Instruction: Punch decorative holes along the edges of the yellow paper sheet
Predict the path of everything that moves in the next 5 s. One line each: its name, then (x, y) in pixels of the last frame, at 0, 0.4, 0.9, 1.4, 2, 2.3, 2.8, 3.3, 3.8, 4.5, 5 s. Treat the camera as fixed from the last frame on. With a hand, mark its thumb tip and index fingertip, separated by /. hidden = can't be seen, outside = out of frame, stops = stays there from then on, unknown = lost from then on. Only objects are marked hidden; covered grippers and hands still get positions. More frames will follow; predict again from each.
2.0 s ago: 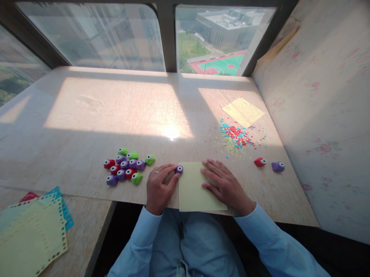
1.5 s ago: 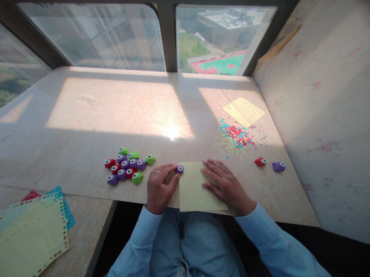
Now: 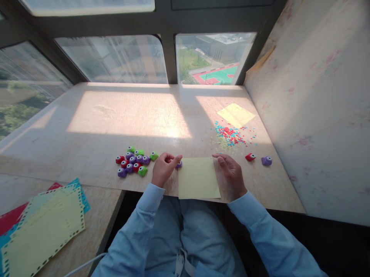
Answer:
purple craft punch: (179, 165) (179, 165) (180, 165) (179, 165) (172, 165) (167, 164) (157, 161) stops
left hand: (182, 155)/(174, 160) (184, 158)/(174, 163) (182, 159)/(174, 162) (183, 158)/(175, 161) (175, 156)/(168, 161) (169, 156)/(168, 159) (159, 163)/(161, 155) (156, 167)/(162, 161) (168, 164)/(166, 166) (179, 159)/(179, 161) (207, 165)/(203, 167)
right hand: (219, 158)/(214, 157) (220, 158)/(214, 158) (220, 158)/(214, 159) (208, 167)/(206, 163) (206, 168)/(205, 164) (208, 167)/(205, 163) (210, 166)/(207, 164) (212, 166)/(207, 164) (212, 166)/(208, 164) (215, 164)/(211, 163) (211, 169)/(209, 166)

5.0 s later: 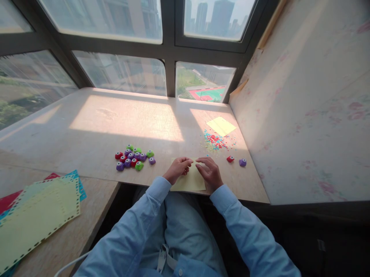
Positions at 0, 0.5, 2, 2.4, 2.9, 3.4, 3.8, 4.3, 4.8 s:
red craft punch: (230, 159) (230, 159) (230, 159) (230, 159) (230, 159) (230, 159) (230, 159) (207, 162) (204, 159)
left hand: (194, 161)/(192, 164) (196, 162)/(194, 166) (172, 158)/(175, 160) (172, 160)/(174, 161) (172, 160)/(174, 161) (186, 174)/(184, 163) stops
right hand: (198, 165)/(196, 163) (197, 165)/(195, 164) (220, 155)/(219, 158) (218, 156)/(215, 162) (219, 157)/(218, 155) (227, 159)/(229, 154) (229, 159)/(230, 158) (205, 162)/(205, 161) (204, 161)/(201, 157)

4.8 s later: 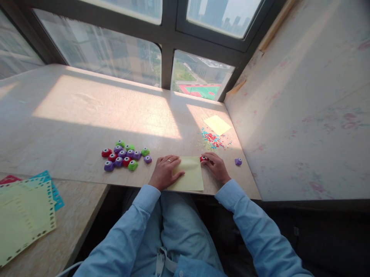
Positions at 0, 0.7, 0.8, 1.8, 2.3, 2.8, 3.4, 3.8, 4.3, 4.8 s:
left hand: (184, 172)/(182, 162) (184, 172)/(182, 162) (184, 172)/(183, 161) (184, 173)/(183, 162) (184, 172)/(183, 162) (183, 171)/(183, 161) (183, 172)/(182, 161) (183, 171)/(183, 161) (180, 166)/(180, 155) (175, 164)/(176, 161)

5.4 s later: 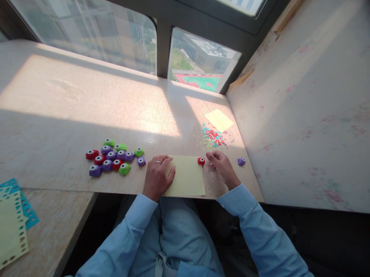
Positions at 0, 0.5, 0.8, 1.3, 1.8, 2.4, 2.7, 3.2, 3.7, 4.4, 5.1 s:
red craft punch: (201, 161) (200, 161) (201, 161) (201, 160) (202, 159) (203, 159) (212, 152) (221, 160) (212, 177) (173, 177) (162, 167)
left hand: (173, 166)/(173, 160) (174, 167)/(174, 166) (173, 167)/(174, 166) (175, 167)/(174, 165) (176, 169)/(174, 165) (174, 167)/(176, 164) (174, 167)/(176, 165) (175, 167)/(176, 161) (196, 189)/(194, 176) (177, 183)/(174, 170) (161, 167)/(163, 163)
right hand: (207, 153)/(210, 160) (198, 156)/(205, 160) (198, 157)/(205, 158) (198, 158)/(203, 158) (200, 156)/(202, 160) (201, 162)/(199, 158) (209, 154)/(209, 153) (225, 159)/(221, 159) (217, 177)/(211, 175) (199, 188)/(194, 186) (207, 174)/(208, 171)

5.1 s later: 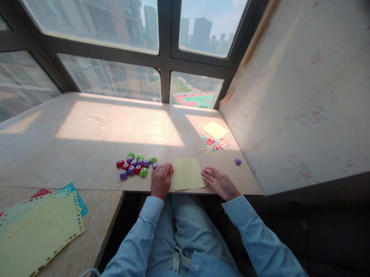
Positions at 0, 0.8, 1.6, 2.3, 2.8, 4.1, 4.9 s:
right hand: (207, 170)/(208, 169) (198, 166)/(200, 170) (201, 166)/(200, 170) (199, 166)/(198, 159) (188, 177)/(184, 171) (188, 178)/(184, 172) (198, 166)/(194, 163)

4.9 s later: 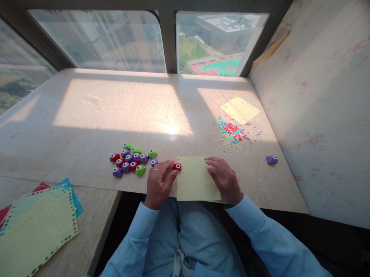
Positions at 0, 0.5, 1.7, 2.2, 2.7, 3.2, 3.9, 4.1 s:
red craft punch: (177, 166) (177, 168) (178, 168) (179, 167) (177, 169) (167, 167) (156, 166) (157, 172)
left hand: (175, 171)/(174, 163) (173, 162)/(167, 175) (182, 161)/(178, 173) (182, 161)/(176, 173) (181, 160)/(175, 175) (169, 159)/(163, 167) (158, 167)/(158, 162) (160, 173)/(158, 169)
right hand: (210, 169)/(205, 163) (225, 160)/(218, 161) (220, 162)/(214, 163) (214, 165)/(210, 166) stops

